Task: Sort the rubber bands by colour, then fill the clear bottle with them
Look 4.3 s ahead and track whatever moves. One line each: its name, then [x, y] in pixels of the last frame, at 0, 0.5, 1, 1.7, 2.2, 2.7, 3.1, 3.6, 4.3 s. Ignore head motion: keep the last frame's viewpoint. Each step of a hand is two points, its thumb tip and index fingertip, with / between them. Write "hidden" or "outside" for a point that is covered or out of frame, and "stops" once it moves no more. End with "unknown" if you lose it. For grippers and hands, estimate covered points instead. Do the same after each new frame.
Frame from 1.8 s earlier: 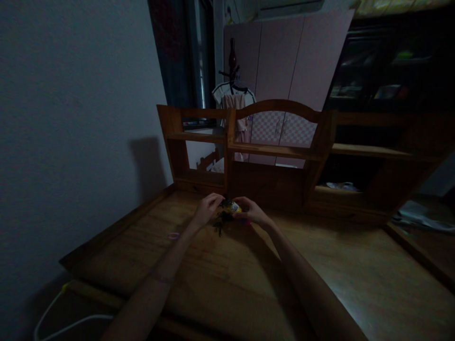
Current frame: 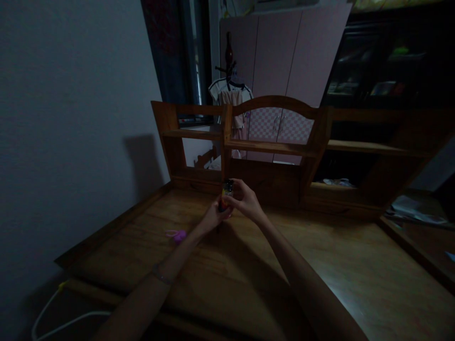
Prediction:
clear bottle with yellow label: [226, 195] [225, 197] [229, 201] [228, 199] [226, 198] [199, 188] [202, 188] [211, 190] [232, 205]
bunch of black rubber bands: hidden hidden hidden hidden hidden [218, 218] [217, 222] [218, 221] [239, 197]
left hand: [235, 207]/[232, 199] [232, 205]/[228, 196] [234, 210]/[231, 203] [233, 208]/[229, 202] [233, 207]/[230, 200] [210, 192]/[203, 190] [213, 192]/[207, 191] [220, 197]/[215, 195] [235, 215]/[234, 206]
right hand: [227, 198]/[229, 182] [237, 184]/[229, 185] [234, 186]/[228, 191] [243, 177]/[237, 182] [238, 180]/[233, 190] [225, 212]/[224, 205] [216, 229]/[212, 223] [224, 222]/[219, 224] [246, 194]/[243, 192]

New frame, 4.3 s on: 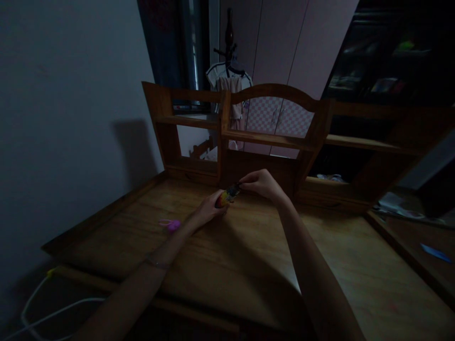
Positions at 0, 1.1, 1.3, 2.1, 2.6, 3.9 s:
left hand: [230, 206]/[229, 198] [235, 209]/[233, 201] [237, 213]/[235, 204] [238, 210]/[237, 203] [237, 208]/[235, 200] [235, 203]/[233, 195]
right hand: [242, 186]/[239, 183] [243, 188]/[239, 183] [245, 194]/[239, 185] [245, 186]/[241, 186] [246, 173]/[247, 185] [239, 173]/[233, 168]

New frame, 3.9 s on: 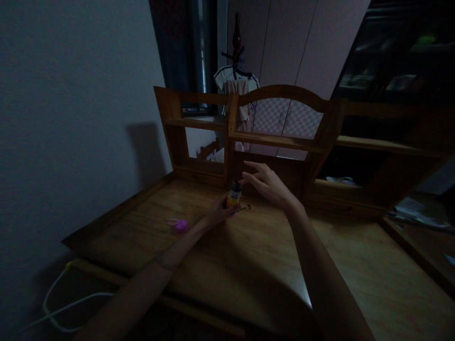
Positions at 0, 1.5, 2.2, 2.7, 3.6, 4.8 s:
clear bottle with yellow label: [234, 195] [213, 181] [214, 182] [214, 181] [213, 181] [232, 199]
small bunch of black rubber bands: hidden [228, 212] [219, 212] [219, 212] hidden [239, 192]
left hand: [241, 204]/[240, 197] [222, 188]/[220, 183] [222, 187]/[220, 184] [222, 187]/[220, 183] [221, 187]/[220, 183] [238, 208]/[236, 199]
right hand: [246, 175]/[239, 169] [246, 208]/[243, 208] [230, 209]/[219, 207] [224, 216]/[218, 216] [217, 219]/[212, 216] [245, 189]/[242, 187]

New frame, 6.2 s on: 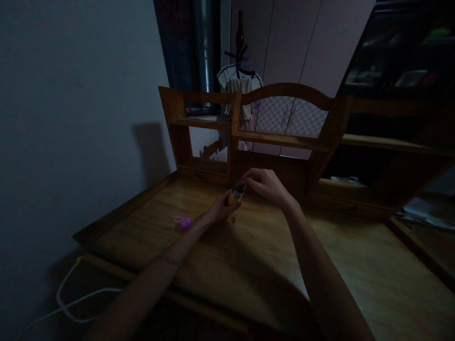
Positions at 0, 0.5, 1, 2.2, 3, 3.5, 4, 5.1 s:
clear bottle with yellow label: [236, 194] [235, 195] [208, 179] [208, 179] [207, 178] [229, 191] stops
left hand: [242, 203]/[239, 197] [241, 202]/[239, 195] [218, 183]/[213, 182] [216, 182]/[212, 181] [215, 182]/[210, 181] [232, 199]/[231, 190] [233, 198]/[231, 190] [235, 196]/[233, 190]
right hand: [249, 181]/[242, 181] [246, 180]/[241, 186] [242, 203]/[234, 202] [220, 210]/[215, 205] [225, 207]/[222, 208] [247, 178]/[243, 179] [239, 180]/[236, 177] [235, 171]/[231, 172]

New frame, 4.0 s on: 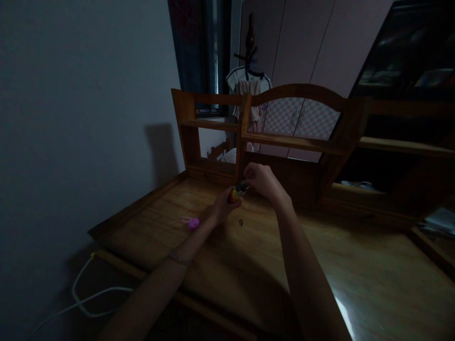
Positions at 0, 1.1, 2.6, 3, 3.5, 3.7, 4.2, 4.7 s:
right hand: [249, 182]/[245, 179] [245, 173]/[241, 174] [244, 166]/[240, 176] [241, 167]/[237, 175] [240, 169]/[239, 178] [237, 171]/[239, 184] [242, 167]/[239, 172] [239, 167]/[239, 181]

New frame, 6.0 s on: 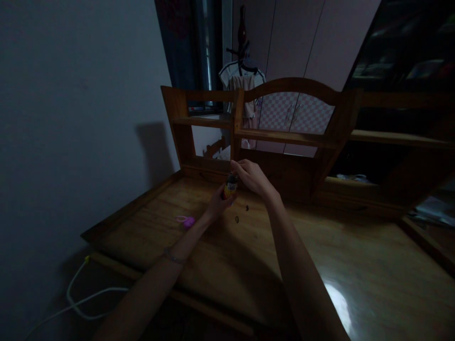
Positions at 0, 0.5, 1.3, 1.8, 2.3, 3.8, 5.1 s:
clear bottle with yellow label: [230, 187] [231, 188] [216, 178] [218, 179] [219, 178] [213, 178] [232, 188]
left hand: [237, 194]/[234, 188] [238, 195]/[235, 190] [225, 184]/[221, 182] [227, 185]/[223, 182] [228, 185]/[224, 183] [222, 183]/[218, 181] [236, 196]/[233, 190]
right hand: [233, 162]/[233, 176] [233, 171]/[235, 179] [248, 207]/[247, 202] [240, 218]/[240, 216] [236, 221]/[238, 216] [219, 204]/[219, 203] [241, 174]/[239, 175]

